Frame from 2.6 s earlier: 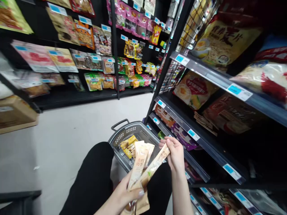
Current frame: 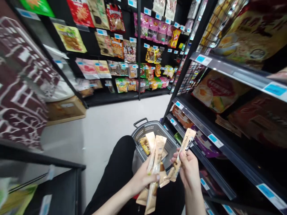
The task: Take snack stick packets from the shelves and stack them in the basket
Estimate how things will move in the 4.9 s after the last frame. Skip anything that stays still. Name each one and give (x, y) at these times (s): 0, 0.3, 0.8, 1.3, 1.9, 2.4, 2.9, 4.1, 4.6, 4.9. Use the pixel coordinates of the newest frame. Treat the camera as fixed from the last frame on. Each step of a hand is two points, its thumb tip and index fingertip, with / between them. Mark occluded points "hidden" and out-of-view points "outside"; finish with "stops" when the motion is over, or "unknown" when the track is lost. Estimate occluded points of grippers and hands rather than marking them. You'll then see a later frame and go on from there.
bunch of beige stick packets: (154, 170) (151, 172) (155, 174) (156, 167) (154, 170) (153, 172) (154, 166) (151, 129) (154, 130) (155, 132)
beige stick packet: (182, 154) (168, 160) (169, 163) (170, 154) (173, 158) (165, 158) (166, 156) hidden hidden hidden
left hand: (161, 176)/(162, 149) (160, 188)/(161, 153) (162, 190)/(165, 159) (164, 181)/(163, 152) (161, 174)/(163, 155) (160, 183)/(162, 155) (161, 182)/(162, 154) (152, 131)/(154, 127) (155, 133)/(157, 130) (156, 135)/(158, 131)
right hand: (180, 151)/(178, 149) (167, 152)/(165, 152) (174, 149)/(174, 148) (166, 148)/(176, 139) (175, 143)/(171, 137) (164, 147)/(164, 144) (169, 147)/(171, 138) unknown

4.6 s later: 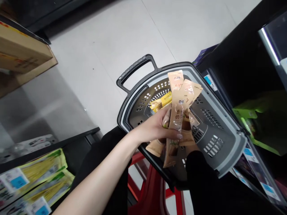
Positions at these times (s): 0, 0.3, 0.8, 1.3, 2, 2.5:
bunch of beige stick packets: (176, 116) (181, 123) (194, 137) (196, 136) (202, 148) (199, 145)
beige stick packet: hidden hidden hidden (225, 142) (254, 141) (237, 140)
left hand: (183, 138)/(189, 111) (186, 144)/(194, 116) (199, 166)/(208, 140) (207, 168)/(212, 131) (204, 176)/(215, 152) (212, 159)/(207, 148)

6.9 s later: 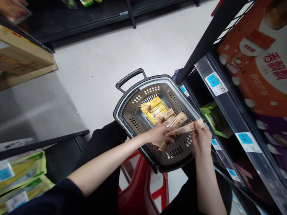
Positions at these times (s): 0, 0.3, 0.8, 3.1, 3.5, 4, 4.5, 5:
bunch of beige stick packets: (172, 128) (171, 135) (171, 136) (164, 114) (168, 123) (169, 125) (170, 125) (167, 130)
beige stick packet: (185, 129) (189, 130) (192, 127) hidden hidden hidden hidden hidden
beige stick packet: hidden hidden hidden hidden (179, 120) (191, 125) (192, 127) (194, 129)
left hand: (175, 142)/(176, 136) (175, 135)/(174, 143) (177, 141)/(177, 141) (166, 124)/(173, 109) (171, 135)/(175, 112) (175, 136)/(175, 135) (176, 135)/(175, 135) (174, 134)/(175, 136)
right hand: (194, 122)/(194, 122) (205, 121)/(204, 122) (192, 124)/(193, 119) (172, 118)/(171, 122) (174, 123)/(176, 119) (172, 129)/(176, 125) (209, 119)/(203, 122) (217, 129)/(204, 124)

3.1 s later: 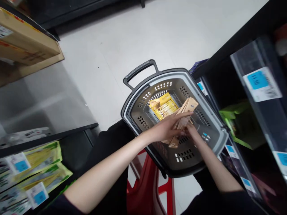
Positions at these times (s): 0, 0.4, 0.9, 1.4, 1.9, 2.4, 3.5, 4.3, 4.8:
bunch of beige stick packets: (182, 119) (187, 131) (186, 131) (188, 133) (187, 141) (184, 127) (160, 108) (164, 110) (180, 119)
beige stick packet: hidden (200, 128) (216, 135) (217, 138) (226, 145) (212, 134) (179, 122) hidden hidden
left hand: (185, 133)/(194, 114) (191, 147)/(196, 118) (194, 147)/(192, 143) (196, 147)/(193, 144) (198, 149)/(195, 149) (193, 145)/(189, 140) (169, 111)/(172, 104) (173, 115)/(174, 98) (185, 134)/(184, 119)
right hand: (186, 120)/(184, 124) (194, 131)/(195, 125) (192, 139)/(195, 132) (244, 132)/(231, 132) (266, 153)/(237, 139) (233, 129)/(231, 129) (178, 123)/(177, 125) (174, 120)/(175, 120) (192, 127)/(191, 128)

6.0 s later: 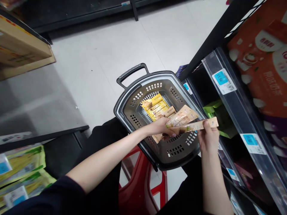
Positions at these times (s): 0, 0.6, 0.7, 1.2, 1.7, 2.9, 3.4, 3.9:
bunch of beige stick packets: (176, 121) (174, 120) (174, 118) (176, 116) (173, 118) (159, 105) (160, 107) (164, 107)
left hand: (177, 138)/(176, 133) (176, 131)/(178, 128) (177, 135)/(179, 124) (175, 134)/(177, 123) (176, 135)/(175, 128) (164, 111)/(162, 109) (164, 114)/(164, 111) (168, 115)/(168, 113)
right hand: (205, 121)/(204, 121) (229, 126)/(219, 121) (214, 126)/(207, 116) (203, 117)/(202, 118) (209, 131)/(202, 118) unknown

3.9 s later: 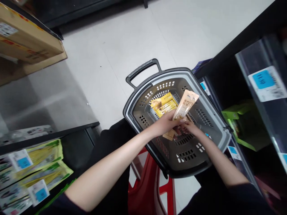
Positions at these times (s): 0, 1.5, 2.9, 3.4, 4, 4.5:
bunch of beige stick packets: (181, 112) (194, 131) hidden hidden hidden hidden
beige stick packet: hidden (212, 133) (185, 136) hidden hidden hidden
beige stick packet: hidden hidden (178, 108) (182, 106) (186, 110) (202, 131)
left hand: (186, 122)/(186, 119) (199, 136)/(198, 139) (179, 117)/(179, 115) (181, 117)/(181, 117) (181, 114)/(186, 120) (192, 142)/(191, 137)

